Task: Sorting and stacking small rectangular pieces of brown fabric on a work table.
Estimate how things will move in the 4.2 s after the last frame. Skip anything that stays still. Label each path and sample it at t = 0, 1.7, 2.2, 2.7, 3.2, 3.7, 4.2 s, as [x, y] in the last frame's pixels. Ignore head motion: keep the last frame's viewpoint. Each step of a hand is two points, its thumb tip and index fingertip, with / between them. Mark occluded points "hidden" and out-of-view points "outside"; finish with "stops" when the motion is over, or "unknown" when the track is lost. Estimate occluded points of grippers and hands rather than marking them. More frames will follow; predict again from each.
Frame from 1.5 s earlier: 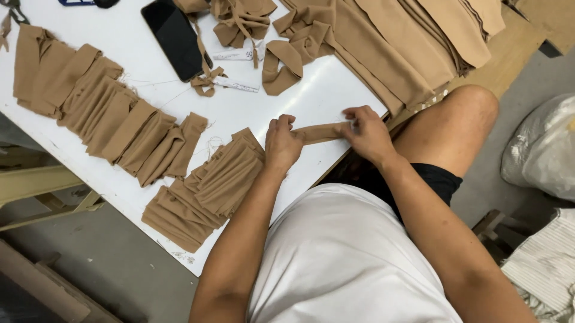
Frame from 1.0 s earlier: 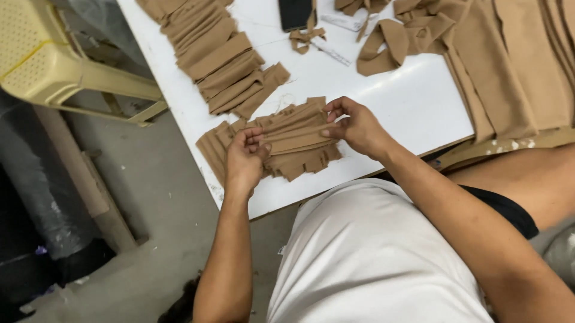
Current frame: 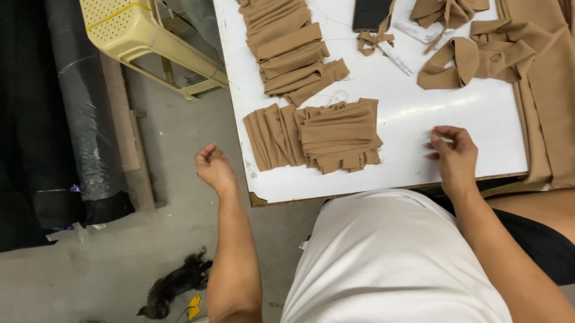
brown fabric band: [448, 65] [482, 97] [492, 130] [514, 139] [513, 166] [500, 156] [517, 151]
left hand: [220, 153]/[216, 147] [464, 73]/[459, 76] [472, 91]/[475, 101] [471, 98]/[488, 97] [481, 156]/[479, 151] [465, 101]/[467, 107] [478, 144]/[486, 142]
right hand: [432, 136]/[435, 130] [559, 182]/[544, 165] [535, 178]/[520, 149] [560, 171]/outside [574, 185]/outside [557, 147]/[547, 108] [574, 141]/[572, 97]

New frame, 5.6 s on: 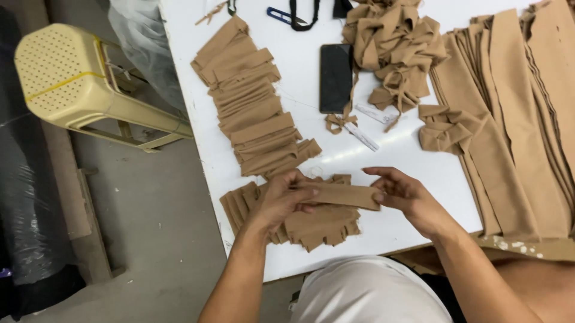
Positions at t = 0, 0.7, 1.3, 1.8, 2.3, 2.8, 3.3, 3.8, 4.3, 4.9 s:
brown fabric band: [340, 195] [303, 125] [261, 54] [268, 59] [268, 59] hidden hidden hidden hidden hidden
brown fabric band: [444, 135] [444, 135] [446, 133] [457, 149] [456, 192] [463, 222] [472, 236] [481, 250] [489, 235] [452, 227]
left hand: [315, 192]/[309, 188] [277, 106]/[284, 97] [232, 59]/[231, 53] [306, 129]/[309, 114] [456, 191]/[448, 176] [441, 203]/[459, 208] unknown
right hand: [376, 198]/[366, 171] [334, 135]/[332, 117] [452, 136]/[459, 132] [470, 143]/[470, 150] [505, 210]/[506, 187] [514, 262]/[530, 249] unknown

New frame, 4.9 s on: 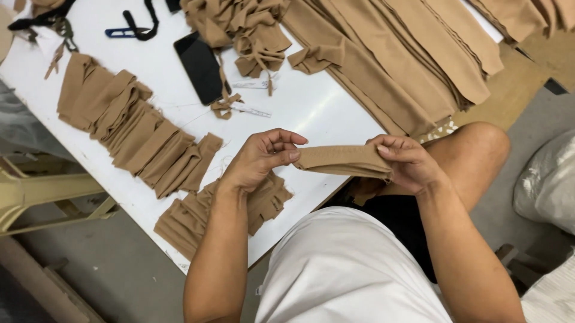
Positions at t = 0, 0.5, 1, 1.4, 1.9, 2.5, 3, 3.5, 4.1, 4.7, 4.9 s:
brown fabric band: [342, 160] [311, 157] [125, 111] [102, 89] [102, 89] hidden hidden hidden hidden hidden hidden
brown fabric band: [316, 57] [316, 57] [316, 57] [316, 57] [304, 51] [366, 129] [349, 132] [317, 171] [228, 200] [237, 200] hidden
left hand: [301, 156]/[303, 141] [275, 152]/[270, 143] [129, 110]/[117, 93] [87, 137]/[59, 135] [199, 136]/[191, 127] [331, 136]/[335, 129] [297, 130]/[297, 134] [270, 177]/[268, 163] [210, 215]/[196, 208] [198, 169]/[183, 165] [223, 93]/[218, 92]
right hand: [381, 151]/[368, 150] [345, 143]/[326, 135] [305, 138]/[309, 120] [341, 116]/[341, 106] [303, 56]/[306, 53] [393, 111]/[385, 118] [401, 123]/[390, 129] [363, 148]/[359, 154] [257, 184]/[256, 168] [314, 156]/[326, 128] [317, 161]/[334, 125]

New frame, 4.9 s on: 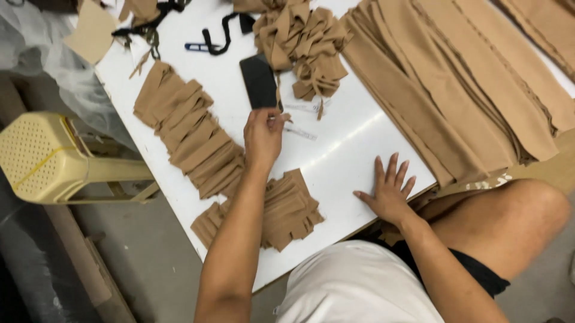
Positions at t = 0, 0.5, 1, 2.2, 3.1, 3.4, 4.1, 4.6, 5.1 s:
heap of crumpled brown fabric: [301, 45] [305, 39] [319, 50] [297, 31] [309, 56] stops
brown fabric band: hidden hidden hidden hidden [345, 121] [354, 126] [318, 145] [372, 171] [371, 186]
brown fabric band: hidden hidden hidden hidden [373, 155] [386, 156] [373, 156] [378, 162] [378, 162]
brown fabric band: hidden hidden hidden hidden [383, 141] [396, 141] [393, 146] stops
left hand: [279, 115]/[275, 113] [335, 88]/[323, 64] [321, 49]/[308, 31] [302, 51]/[304, 32] [339, 131]/[338, 129] [340, 102]/[345, 104] [305, 127]/[311, 131] [353, 160]/[344, 141] [364, 175]/[363, 175]
right hand: [355, 192]/[378, 158] [356, 192]/[379, 158] [360, 164]/[381, 138] [541, 241]/[546, 220] [379, 175]/[382, 168] [392, 177]/[395, 158] [390, 173]/[406, 163] [390, 187]/[372, 172] [385, 195]/[371, 186]

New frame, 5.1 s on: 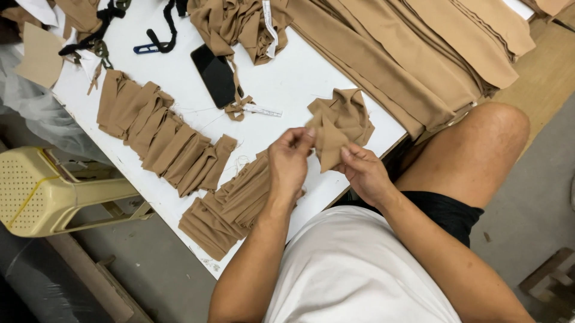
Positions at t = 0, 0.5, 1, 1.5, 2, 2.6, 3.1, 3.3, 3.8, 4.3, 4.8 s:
brown fabric band: [330, 144] [301, 149] [303, 160] [308, 156] [294, 179] [236, 215] [212, 218] [208, 228] [220, 221] stops
brown fabric band: [346, 124] [346, 124] [346, 124] [346, 124] [346, 124] [346, 124] [346, 124] [346, 124] [346, 124] [337, 119] [313, 145]
left hand: [314, 131]/[314, 132] [283, 133]/[281, 142] [275, 146]/[278, 149] [256, 163]/[259, 166] [244, 183]/[247, 185] [203, 223]/[194, 219] [183, 242]/[172, 235] [199, 260]/[191, 259] [213, 271]/[205, 270] [341, 129]/[329, 131] [305, 132]/[311, 133]
right hand: [344, 149]/[330, 144] [337, 149]/[314, 143] [334, 149]/[315, 147] [359, 144]/[344, 120] [333, 184]/[316, 146] [257, 220]/[253, 210] [225, 204]/[215, 191] [204, 201]/[187, 196] [276, 126]/[269, 115] [369, 126]/[376, 120] [363, 130]/[354, 113]

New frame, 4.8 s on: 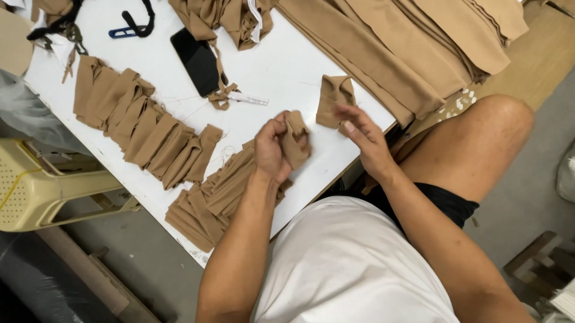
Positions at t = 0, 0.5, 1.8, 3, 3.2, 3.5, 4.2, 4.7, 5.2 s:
brown fabric band: [296, 139] [327, 156] [301, 132] [127, 145] [125, 138] [128, 128] [134, 123] hidden hidden
brown fabric band: [335, 99] [335, 99] [335, 99] [335, 99] [335, 99] [335, 99] [335, 99] [321, 107] [324, 103]
left hand: [286, 126]/[293, 127] [313, 144]/[307, 139] [259, 138]/[266, 153] [128, 164]/[116, 157] [124, 157]/[116, 154] [133, 151]/[126, 149] [273, 127]/[272, 120] [280, 128]/[280, 119] [311, 101]/[307, 94]
right hand: [347, 123]/[338, 105] [363, 142]/[349, 137] [357, 119]/[341, 91] [157, 124]/[126, 106] [150, 117]/[129, 102] [158, 115]/[139, 99] [353, 118]/[366, 100] [363, 119]/[369, 110] [348, 118]/[354, 103]

